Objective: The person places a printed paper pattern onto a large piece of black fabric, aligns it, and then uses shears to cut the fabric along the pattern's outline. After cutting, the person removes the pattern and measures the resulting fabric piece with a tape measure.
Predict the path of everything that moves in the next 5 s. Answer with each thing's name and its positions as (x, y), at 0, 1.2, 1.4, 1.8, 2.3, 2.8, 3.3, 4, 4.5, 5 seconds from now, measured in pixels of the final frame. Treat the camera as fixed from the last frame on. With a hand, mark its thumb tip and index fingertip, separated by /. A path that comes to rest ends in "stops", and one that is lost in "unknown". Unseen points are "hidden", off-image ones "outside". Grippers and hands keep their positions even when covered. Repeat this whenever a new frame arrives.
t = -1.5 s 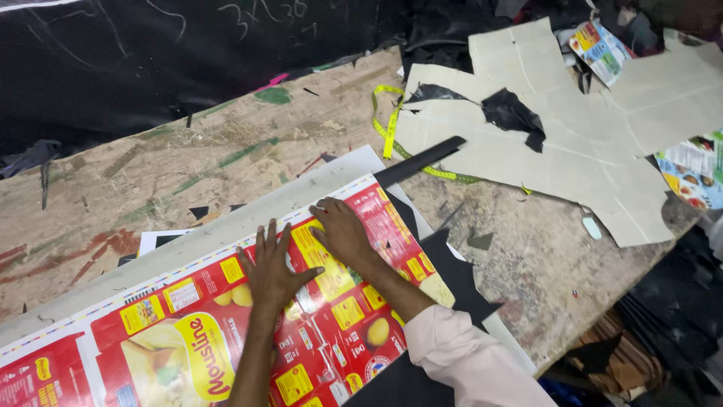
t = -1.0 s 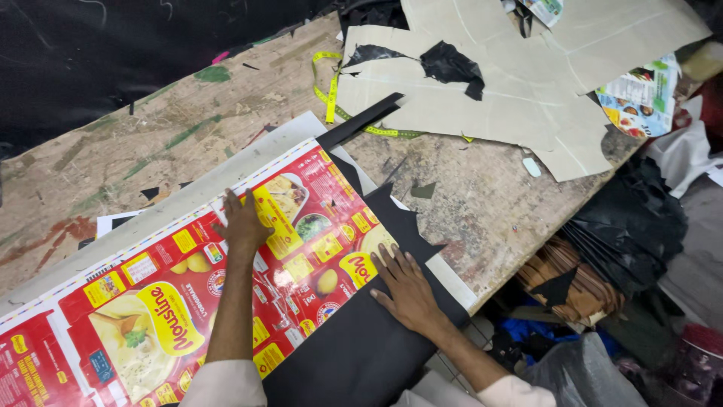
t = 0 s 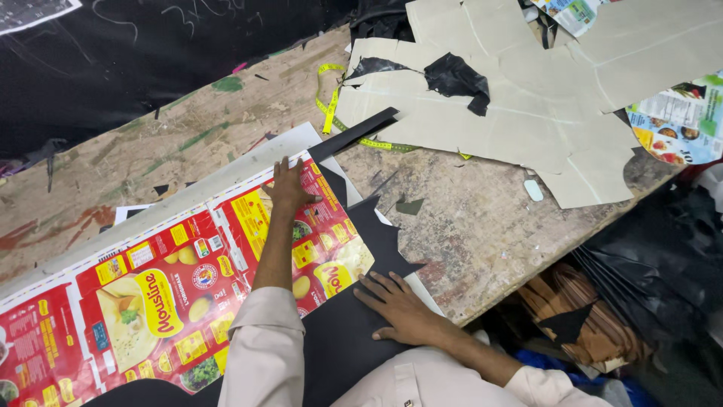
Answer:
pale blue tailor's chalk: (533, 190) (270, 136) (259, 134) (256, 130) (399, 269) (420, 257) (413, 247) stops
left hand: (326, 204)/(303, 151) (295, 209)/(267, 145) (286, 206)/(259, 142) (283, 205)/(257, 142) (287, 208)/(258, 143) (277, 207)/(250, 177) (209, 212)/(205, 180) outside outside outside
right hand: (376, 340)/(359, 293) (247, 135)/(246, 111) (231, 132)/(227, 106) (226, 133)/(224, 110) (375, 277)/(382, 250) (403, 274)/(408, 251) (304, 274)/(297, 246) (127, 214)/(131, 178) (39, 269)/(58, 225) outside

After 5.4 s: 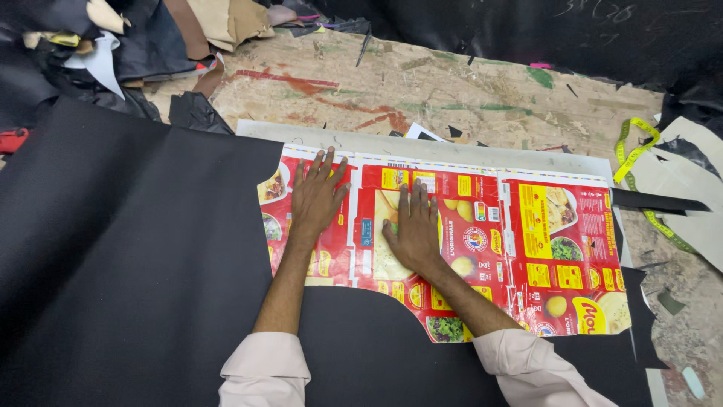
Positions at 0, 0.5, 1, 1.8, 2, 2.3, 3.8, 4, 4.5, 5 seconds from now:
red and yellow printed paper pattern: (461, 242) (461, 242) (433, 251) (441, 249) (443, 247) (446, 242) (473, 240) stops
left hand: (350, 186)/(345, 158) (366, 178)/(363, 151) (368, 180)/(371, 158) (383, 151)/(378, 141) (383, 144)/(379, 137) (379, 135)/(377, 131) (368, 188)/(367, 158) (359, 186)/(358, 158) (329, 199)/(333, 162) (352, 199)/(353, 170)
right hand: (385, 223)/(407, 187) (384, 217)/(403, 182) (496, 174)/(507, 163) (505, 165)/(509, 159) (503, 160)/(508, 155) (504, 159)/(508, 154) (382, 157)/(408, 120) (377, 110)/(412, 82) (335, 253)/(357, 214) (364, 118)/(390, 87)

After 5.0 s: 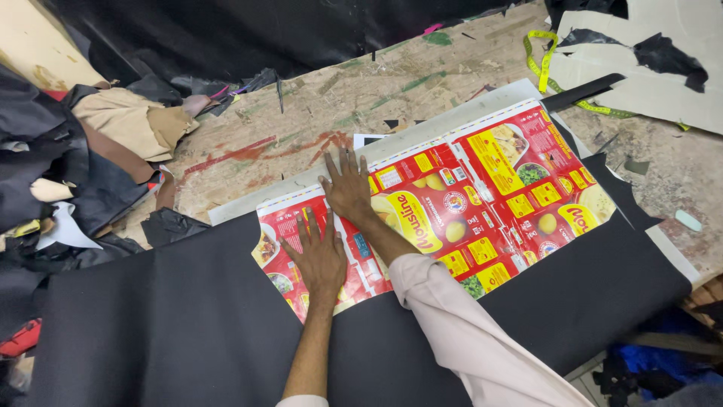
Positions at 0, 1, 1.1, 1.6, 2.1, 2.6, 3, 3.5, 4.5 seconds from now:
red and yellow printed paper pattern: (445, 210) (445, 210) (445, 210) (445, 210) (445, 210) (445, 210) (445, 210) (445, 210) (466, 207)
left hand: (338, 234)/(326, 210) (405, 231)/(378, 192) (403, 228)/(375, 190) (404, 228)/(376, 190) (416, 224)/(383, 188) (392, 217)/(370, 193) (355, 225)/(340, 200) (338, 233)/(325, 205) (432, 231)/(401, 217)
right hand: (312, 170)/(319, 135) (457, 192)/(463, 158) (504, 161)/(519, 128) (566, 136)/(585, 110) (477, 186)/(490, 145) (416, 222)/(419, 180) (365, 235)/(366, 195) (322, 204)/(319, 163) (682, 215)/(677, 196)

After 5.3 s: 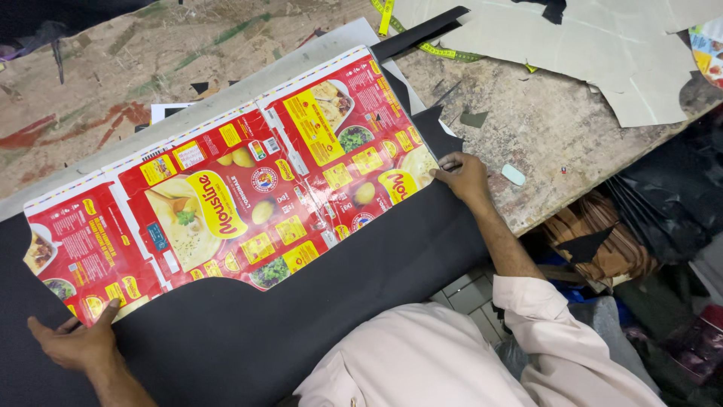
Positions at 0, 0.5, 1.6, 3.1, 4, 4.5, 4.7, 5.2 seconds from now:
red and yellow printed paper pattern: (253, 190) (259, 181) (262, 175) (258, 175) (257, 176) (256, 175) (259, 174) (258, 170)
pale blue tailor's chalk: (513, 174) (513, 174) (513, 174) (508, 154) (431, 160) (434, 159) (435, 158) (223, 250)
left hand: (120, 294)/(16, 311) (115, 282)/(17, 295) (106, 287)/(7, 303) (101, 291)/(19, 295) (92, 298)/(26, 307) (91, 296)/(19, 309) (89, 295)/(15, 306) (93, 288)/(70, 263)
right hand: (430, 170)/(439, 163) (436, 159)/(441, 157) (436, 154)/(442, 152) (509, 172)/(516, 150) (424, 166)/(431, 158) (428, 163)/(433, 157) (427, 163)/(433, 157) (201, 274)/(185, 260)

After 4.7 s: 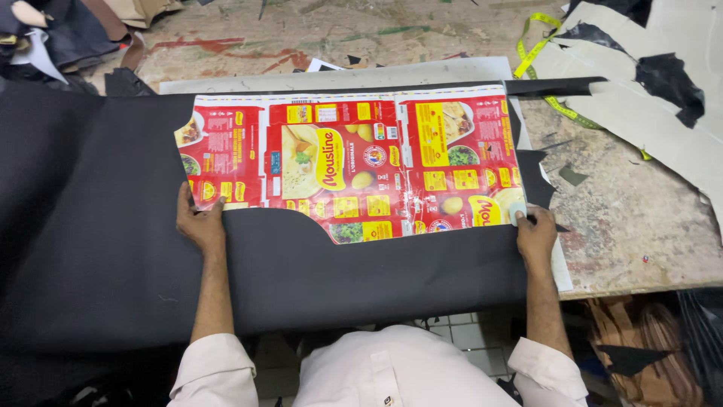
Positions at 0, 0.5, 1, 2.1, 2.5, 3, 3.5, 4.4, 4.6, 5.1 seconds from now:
pale blue tailor's chalk: (517, 213) (310, 206) (255, 200) (335, 241) (464, 234) (609, 227) (619, 219) stops
left hand: (224, 188)/(180, 171) (229, 184)/(228, 158) (234, 187)/(213, 157) (302, 200)/(275, 177) (306, 200)/(284, 178) (307, 199)/(285, 176) (302, 194)/(279, 171) (283, 188)/(264, 165) (279, 186)/(260, 164) (262, 184)/(208, 152)
right hand: (518, 208)/(524, 206) (307, 210)/(300, 194) (232, 208)/(221, 196) (350, 248)/(332, 240) (514, 234)/(488, 218) (628, 231)/(623, 214) (495, 171)/(527, 139) (364, 136)/(388, 104) (345, 120)/(369, 84) (250, 134)/(259, 96)

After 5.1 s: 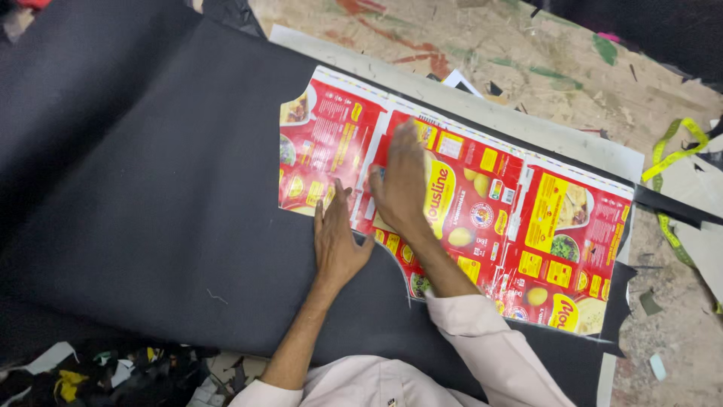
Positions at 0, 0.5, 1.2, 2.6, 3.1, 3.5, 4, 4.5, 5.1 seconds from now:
red and yellow printed paper pattern: (468, 214) (468, 214) (468, 214) (481, 228) (691, 284) outside stops
left hand: (370, 236)/(331, 183) (337, 221)/(310, 174) (344, 224)/(327, 183) (366, 254)/(361, 216) outside outside outside outside outside
right hand: (377, 172)/(406, 133) (343, 186)/(367, 149) (370, 99)/(409, 56) (633, 309)/(630, 299) unknown

